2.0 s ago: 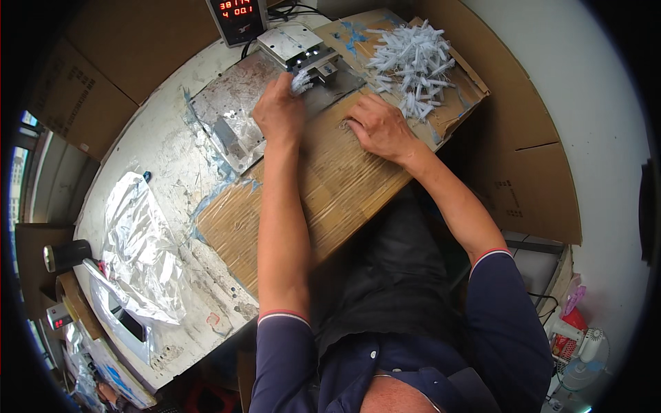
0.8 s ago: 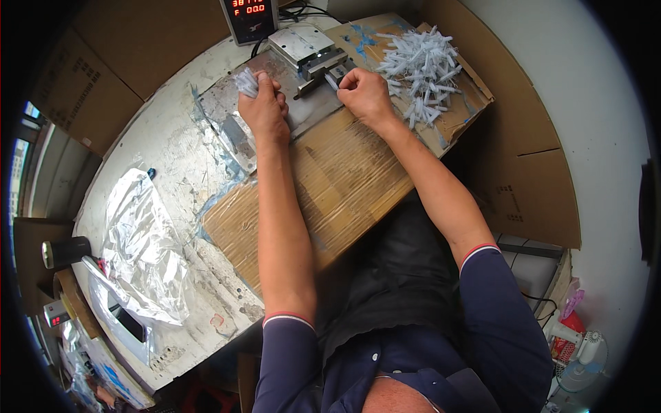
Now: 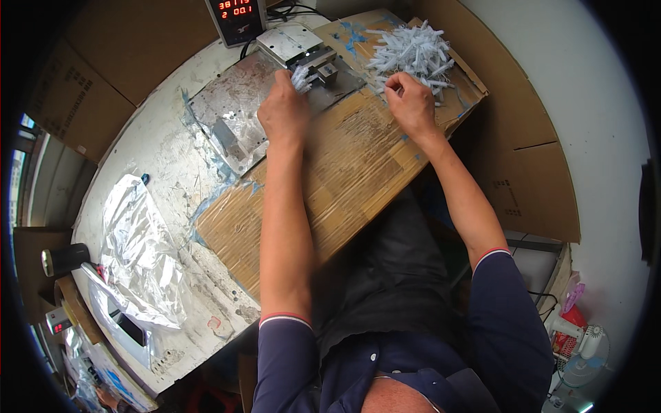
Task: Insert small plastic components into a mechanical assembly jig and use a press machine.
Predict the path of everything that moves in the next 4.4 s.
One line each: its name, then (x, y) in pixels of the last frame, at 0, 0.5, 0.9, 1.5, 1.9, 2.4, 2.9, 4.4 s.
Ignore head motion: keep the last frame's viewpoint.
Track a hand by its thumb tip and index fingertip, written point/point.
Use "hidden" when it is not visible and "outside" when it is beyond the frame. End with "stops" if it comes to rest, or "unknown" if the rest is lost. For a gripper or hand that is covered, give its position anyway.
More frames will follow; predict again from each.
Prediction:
bunch of white plastic tubes: (302, 78) (306, 80) (272, 77) (243, 83) (238, 82) (246, 84) (299, 82) (230, 84)
small white plastic tube: hidden hidden (299, 62) (269, 63) (255, 66) hidden hidden hidden
small white plastic tube: hidden hidden (380, 93) (354, 85) (326, 84) (322, 79) hidden (263, 84)
left hand: (302, 88)/(287, 77) (294, 92)/(293, 82) (285, 73)/(283, 78) (265, 71)/(266, 70) (258, 74)/(260, 65) (265, 71)/(259, 82) (306, 91)/(286, 81) (252, 71)/(246, 66)
right hand: (387, 89)/(388, 83) (385, 95)/(382, 92) (389, 93)/(391, 88) (364, 94)/(366, 91) (334, 90)/(337, 85) (329, 86)/(335, 84) (360, 80)/(369, 83) (348, 97)/(355, 95)

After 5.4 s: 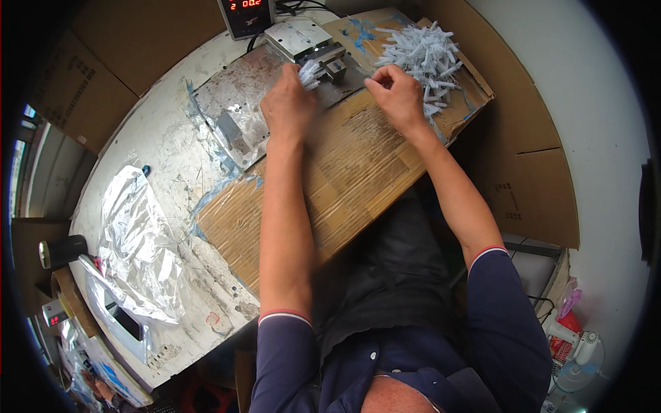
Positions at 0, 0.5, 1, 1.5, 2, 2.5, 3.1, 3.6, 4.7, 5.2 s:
bunch of white plastic tubes: (309, 74) (313, 77) (267, 69) (245, 72) (233, 78) (218, 90) (226, 45) (198, 58) (205, 54) (266, 93)
small white plastic tube: hidden (407, 110) (389, 102) (335, 89) (331, 80) (329, 75) (325, 79) (325, 77) hidden hidden
left hand: (316, 83)/(297, 71) (301, 86)/(301, 73) (285, 68)/(280, 65) (267, 64)/(268, 60) (255, 65)/(263, 64) (230, 76)/(235, 80) (227, 49)/(223, 45) (205, 61)/(203, 57) (201, 60)/(202, 51) (283, 94)/(268, 94)
right hand: (368, 81)/(377, 81) (401, 124)/(413, 121) (396, 116)/(399, 116) (345, 101)/(348, 101) (340, 91)/(343, 92) (334, 86)/(337, 87) (332, 86)/(334, 90) (332, 87)/(336, 91) (349, 66)/(349, 76) (353, 66)/(351, 74)

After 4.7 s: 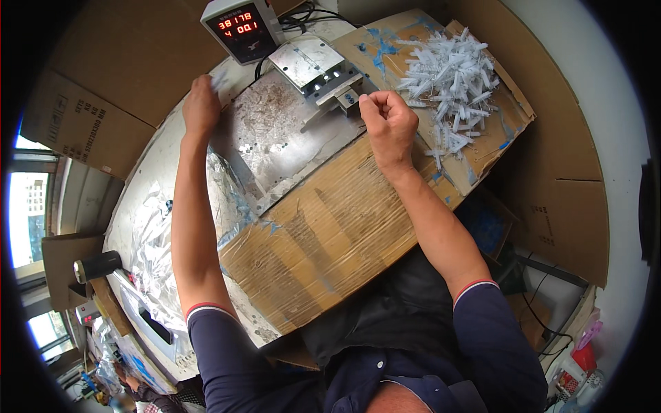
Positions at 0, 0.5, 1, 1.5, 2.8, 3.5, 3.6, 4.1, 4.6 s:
bunch of white plastic tubes: (218, 82) (279, 130) (318, 118) (321, 128) (255, 308) (217, 361) (204, 340) (172, 292) hidden
clear plastic bag: (161, 258) (161, 258) (161, 258) (161, 258) (161, 258) (180, 269) (180, 269) (181, 264) (173, 268)
left hand: (215, 88)/(215, 78) (297, 131)/(282, 130) (314, 126)/(301, 111) (302, 131)/(305, 120) (268, 307)/(276, 308) (215, 352)/(219, 348) (203, 335)/(205, 330) (165, 279)/(163, 271) (233, 325)/(218, 314)
right hand: (366, 97)/(368, 106) (371, 94)/(371, 102) (365, 94)/(364, 103) (364, 94)/(363, 103) (251, 261)/(262, 263) (177, 320)/(179, 315) (172, 318)/(175, 314) (179, 324)/(175, 320) outside

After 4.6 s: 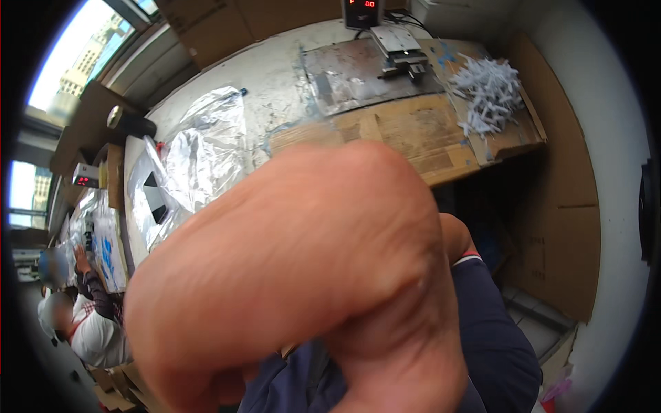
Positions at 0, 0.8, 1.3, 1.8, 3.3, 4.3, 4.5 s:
left hand: (237, 218)/(226, 207) (294, 169)/(291, 163) (460, 142)/(467, 120) (461, 141)/(467, 121) (372, 63)/(371, 57) (398, 78)/(392, 71) (399, 77)/(394, 70)
right hand: (225, 359)/(242, 299) (511, 271)/(480, 216) (500, 139)/(507, 135) (470, 135)/(473, 133) (418, 87)/(419, 91) (445, 94)/(447, 97) (454, 108)/(454, 104)

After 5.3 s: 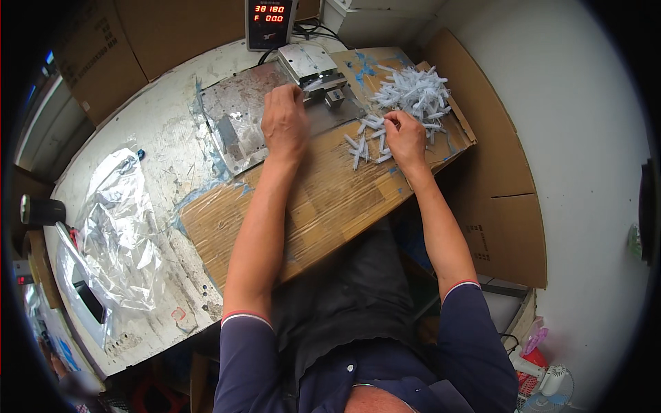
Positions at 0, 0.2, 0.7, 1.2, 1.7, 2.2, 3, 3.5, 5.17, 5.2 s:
small white plastic tube: (312, 88) (300, 81) (273, 79) (263, 103) (261, 102) (268, 100) hidden hidden (302, 96) (304, 96)
small white plastic tube: hidden (372, 122) (359, 117) (353, 121) (328, 105) (325, 101) (320, 98) (317, 96) hidden hidden
left hand: (297, 95)/(297, 91) (295, 93)/(292, 87) (281, 91)/(269, 77) (270, 87)/(274, 86) (267, 89)/(270, 86) (277, 91)/(273, 88) (310, 104)/(302, 94) (307, 101)/(304, 95) (315, 103)/(295, 98) (316, 106)/(297, 99)
right hand: (385, 120)/(387, 117) (380, 125)/(380, 119) (363, 121)/(365, 116) (359, 127)/(364, 127) (330, 111)/(337, 115) (326, 106)/(332, 114) (372, 128)/(375, 126) (370, 128)/(376, 127) (333, 106)/(342, 107) (336, 107)/(345, 108)

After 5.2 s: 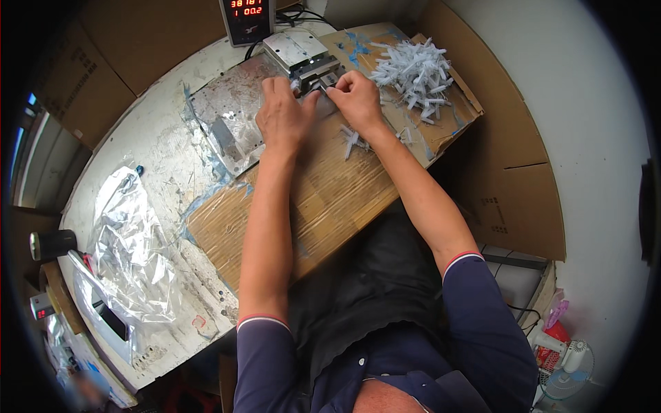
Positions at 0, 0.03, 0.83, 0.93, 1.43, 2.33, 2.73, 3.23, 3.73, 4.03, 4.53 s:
small white plastic tube: (294, 85) (296, 85) (277, 85) (274, 85) (262, 85) (254, 88) (290, 83) (289, 87) (287, 90) (286, 92) (299, 104)
small white plastic tube: (322, 85) (324, 85) (311, 85) (309, 85) (275, 65) hidden hidden hidden hidden hidden hidden
small white plastic tube: (348, 151) (348, 151) (342, 150) (338, 142) (336, 100) (320, 88) (322, 85) (310, 83) (308, 84) (303, 83) hidden
small white plastic tube: hidden hidden hidden hidden hidden hidden hidden (347, 128) (337, 129) (342, 105) (328, 96)
left hand: (309, 90)/(287, 88) (310, 93)/(289, 89) (300, 93)/(296, 87) (297, 93)/(295, 88) (275, 80)/(273, 75) (263, 76)/(267, 81) (303, 85)/(284, 84) (305, 91)/(292, 83) (301, 91)/(294, 85) (295, 89)/(288, 87) (316, 107)/(314, 108)
right hand: (328, 90)/(338, 90) (332, 91)/(342, 91) (356, 143)/(355, 140) (355, 142)/(355, 140) (344, 112)/(343, 113) (326, 95)/(330, 97) (327, 93)/(334, 96) (341, 133)/(355, 127) (344, 136)/(350, 133) (348, 120)/(352, 120) (337, 96)/(334, 102)

